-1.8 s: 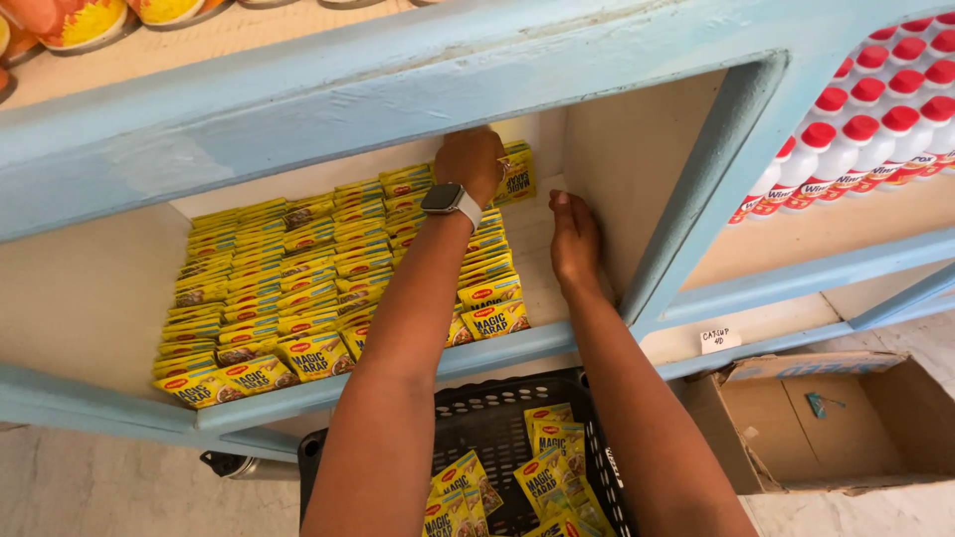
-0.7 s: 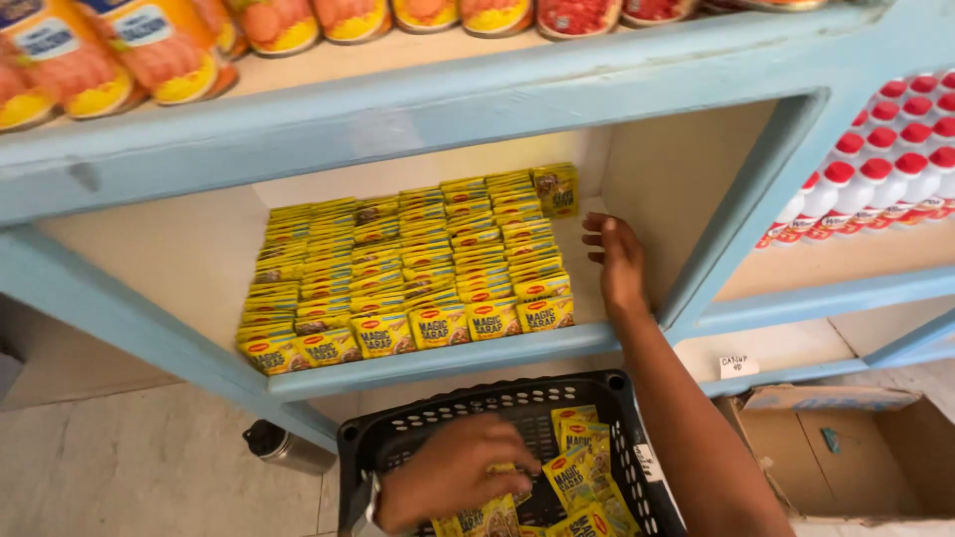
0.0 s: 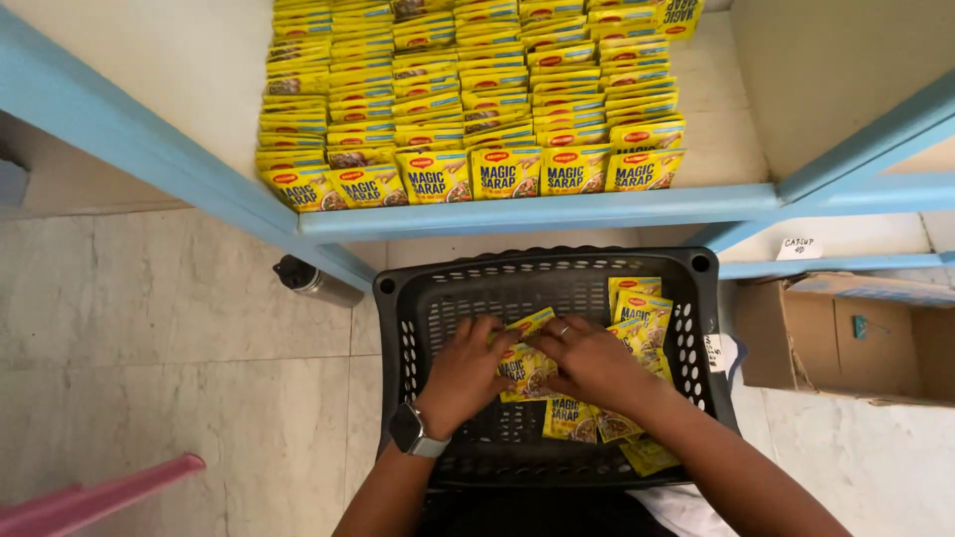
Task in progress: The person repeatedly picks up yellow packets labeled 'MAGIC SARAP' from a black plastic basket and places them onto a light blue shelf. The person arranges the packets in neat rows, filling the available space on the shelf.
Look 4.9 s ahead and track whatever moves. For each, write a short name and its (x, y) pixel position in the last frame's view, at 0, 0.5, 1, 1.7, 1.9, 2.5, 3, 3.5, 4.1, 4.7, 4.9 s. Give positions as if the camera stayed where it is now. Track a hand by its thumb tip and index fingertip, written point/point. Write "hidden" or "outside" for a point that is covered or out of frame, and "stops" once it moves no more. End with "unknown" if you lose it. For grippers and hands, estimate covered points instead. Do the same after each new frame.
yellow Magic Sarap packet: (527, 331) (529, 332) (514, 343) (544, 319) (557, 340) (656, 247) (753, 1) outside (684, 2) (706, 7) (706, 7)
left hand: (507, 387)/(518, 333) (513, 381)/(514, 344) (498, 345)/(498, 329) (513, 327)/(520, 310) (552, 359)/(557, 315) (650, 288)/(671, 233) outside outside outside (728, 31)/outside (674, 221)/(681, 188)
right hand: (545, 385)/(526, 341) (546, 375)/(541, 340) (554, 350)/(553, 321) (575, 337)/(582, 327) (588, 350)/(589, 336) (651, 256)/(663, 236) (760, 52)/(761, 33) (692, 67)/(724, 19) (687, 60)/(714, 27) (700, 49)/(716, 32) (704, 49)/(713, 38)

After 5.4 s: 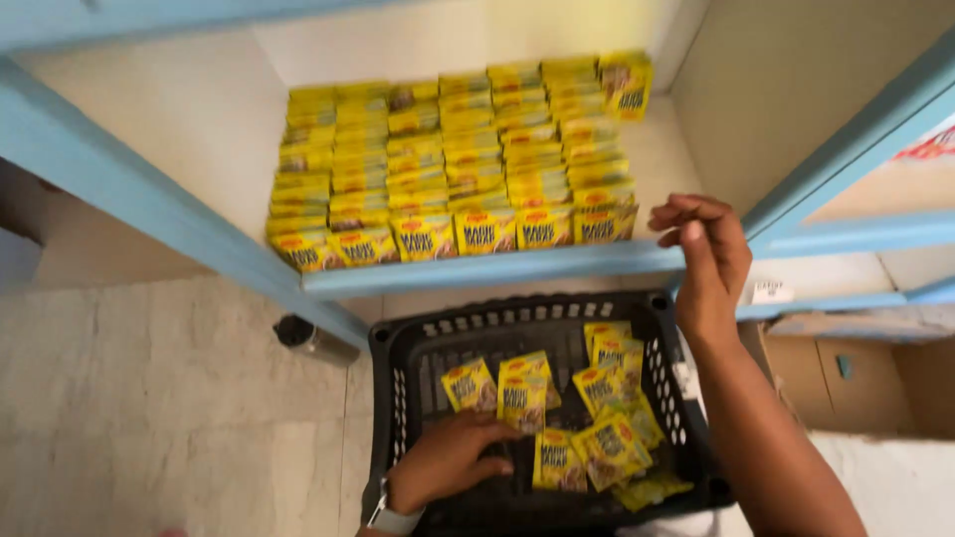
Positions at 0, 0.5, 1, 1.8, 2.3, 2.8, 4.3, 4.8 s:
yellow Magic Sarap packet: (522, 403) (522, 403) (534, 405) (540, 379) (544, 359) (635, 193) (630, 100) (629, 104)
left hand: (509, 478)/(520, 444) (510, 437)/(520, 398) (518, 417)/(524, 375) (515, 373)/(515, 358) (510, 352)/(510, 341) (589, 184)/(586, 180) (618, 82)/(613, 70) (634, 225)/(639, 179)
right hand: (689, 223)/(679, 203) (570, 399)/(566, 384) (560, 415)/(560, 395) (572, 403)/(567, 382) (640, 198)/(634, 200) (693, 144)/(675, 139) (643, 196)/(642, 154) (632, 194)/(639, 160)

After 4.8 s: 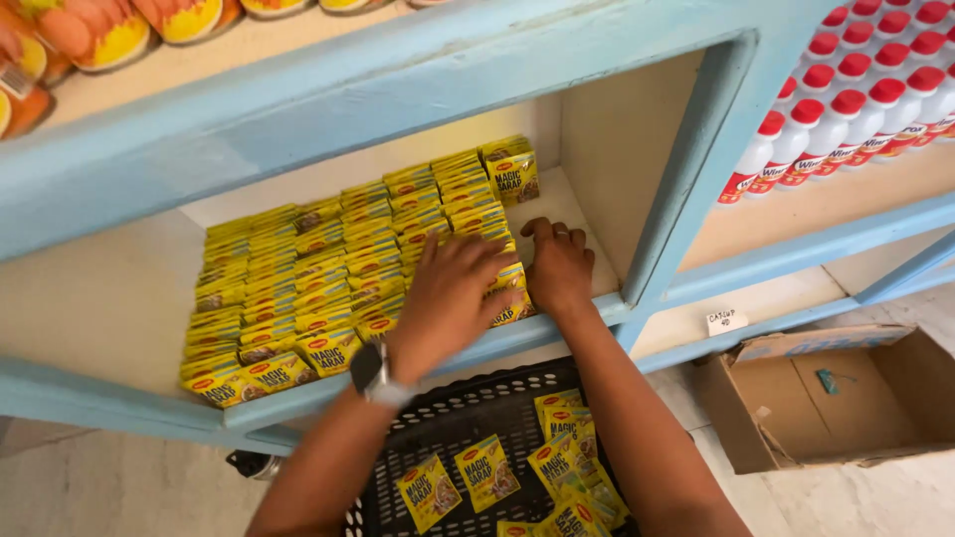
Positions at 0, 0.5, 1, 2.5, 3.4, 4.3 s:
yellow Magic Sarap packet: (486, 473) (486, 473) (486, 473) (472, 462) (497, 186) (515, 181)
left hand: (519, 302)/(515, 258) (500, 304)/(520, 269) (481, 411)/(504, 382) (448, 468)/(452, 449) (475, 177)/(475, 166) (491, 168)/(489, 167)
right hand: (532, 262)/(531, 231) (533, 265)/(536, 232) (575, 265)/(567, 239) (489, 461)/(478, 417) (553, 238)/(548, 195) (506, 252)/(514, 198)

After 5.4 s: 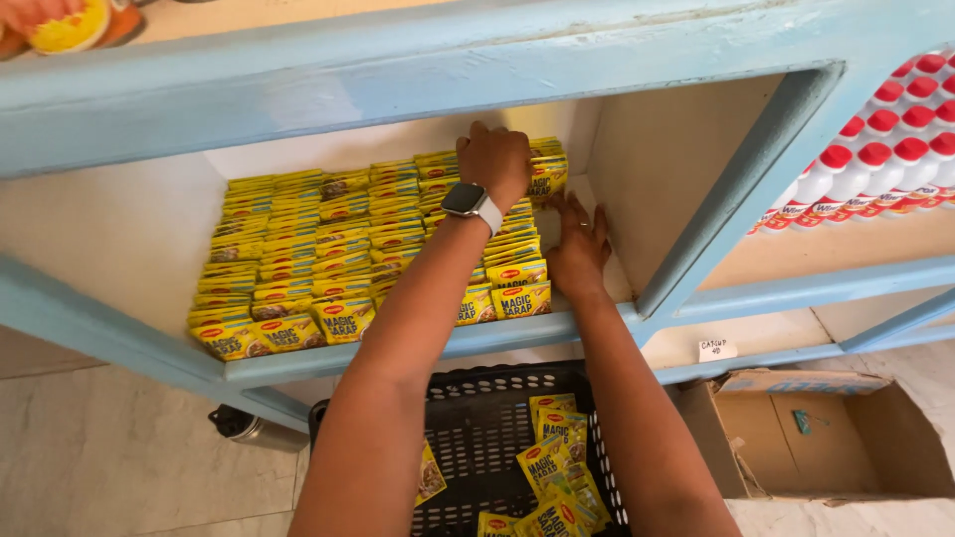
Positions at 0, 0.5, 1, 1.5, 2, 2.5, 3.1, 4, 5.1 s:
yellow Magic Sarap packet: (428, 474) (428, 474) (422, 468) (432, 469) (463, 462) (472, 481) (490, 481) (496, 474) (546, 435)
left hand: (522, 161)/(518, 157) (462, 384)/(457, 377) (412, 490)/(407, 433) (427, 490)/(415, 458) (449, 459)/(452, 443) (458, 450)/(469, 433) (469, 461)/(474, 460) (481, 485)/(479, 463) (514, 462)/(519, 426)
right hand: (556, 250)/(554, 196) (579, 230)/(598, 194) (443, 476)/(430, 452) (452, 477)/(452, 440) (488, 443)/(490, 432) (499, 443)/(497, 431) (530, 433)/(519, 428) (518, 463)/(525, 458) (550, 442)/(555, 424)

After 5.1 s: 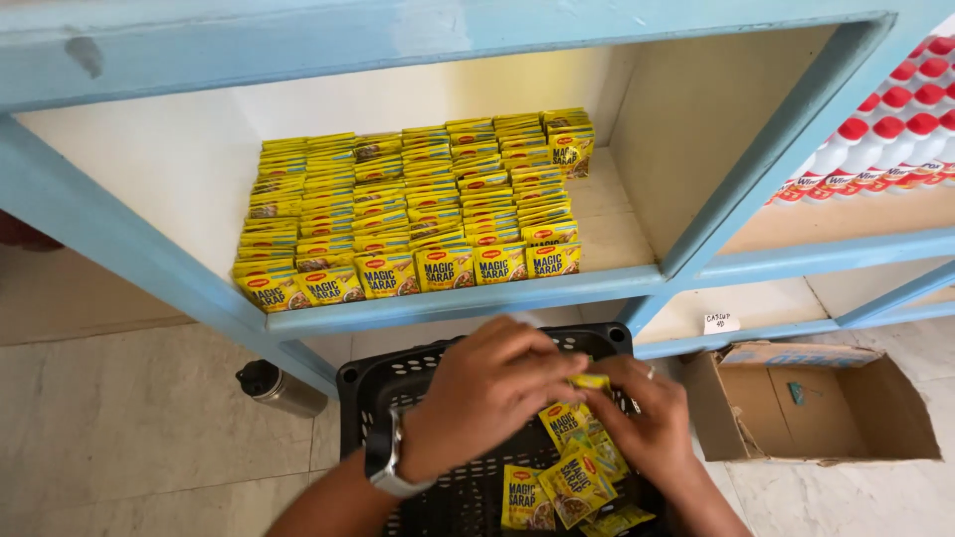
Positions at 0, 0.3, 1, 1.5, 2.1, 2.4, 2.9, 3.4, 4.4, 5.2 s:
yellow Magic Sarap packet: (588, 382) (585, 264) (587, 157) (581, 163) (575, 165) stops
yellow Magic Sarap packet: (567, 424) (567, 424) (567, 424) (567, 424) (567, 424) (567, 424) (566, 432) (559, 424) (547, 459) (521, 430)
left hand: (572, 395)/(579, 361) (578, 237)/(577, 237) (575, 129)/(574, 130) (572, 131)/(570, 134) (599, 155)/(595, 146) (580, 387)/(577, 374) (556, 432)/(553, 403) (546, 416)/(550, 401) (529, 425)/(535, 418) (508, 425)/(513, 402)
right hand: (586, 394)/(592, 377) (649, 271)/(639, 246) (578, 218)/(582, 176) (560, 225)/(567, 185) (585, 205)/(582, 183) (662, 240)/(654, 217) (620, 376)/(612, 347) (577, 418)/(578, 408) (575, 421)/(580, 412) (542, 409)/(548, 403)

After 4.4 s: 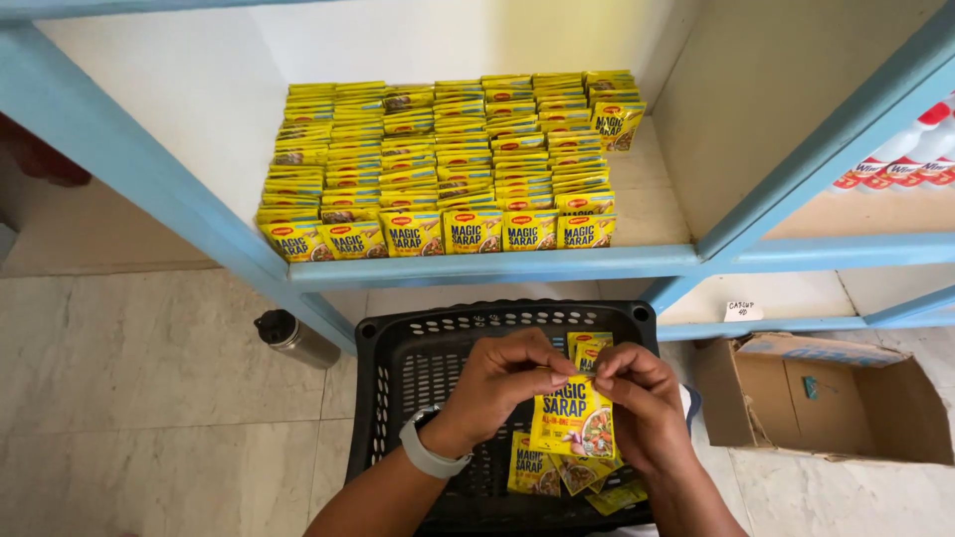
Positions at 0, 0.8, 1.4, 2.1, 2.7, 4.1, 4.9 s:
yellow Magic Sarap packet: (575, 415) (554, 384) (571, 393) (652, 176) (634, 116) (618, 128) (616, 135)
left hand: (559, 381)/(566, 374) (542, 377)/(548, 355) (562, 382)/(568, 364) (639, 144)/(638, 151) (623, 79)/(620, 83) (596, 98)/(597, 107) (581, 389)/(581, 383)
right hand: (603, 382)/(609, 374) (572, 367)/(578, 361) (588, 386)/(600, 380) (658, 193)/(692, 173) (628, 175)/(642, 137) (602, 196)/(609, 154) (667, 287)/(666, 255)

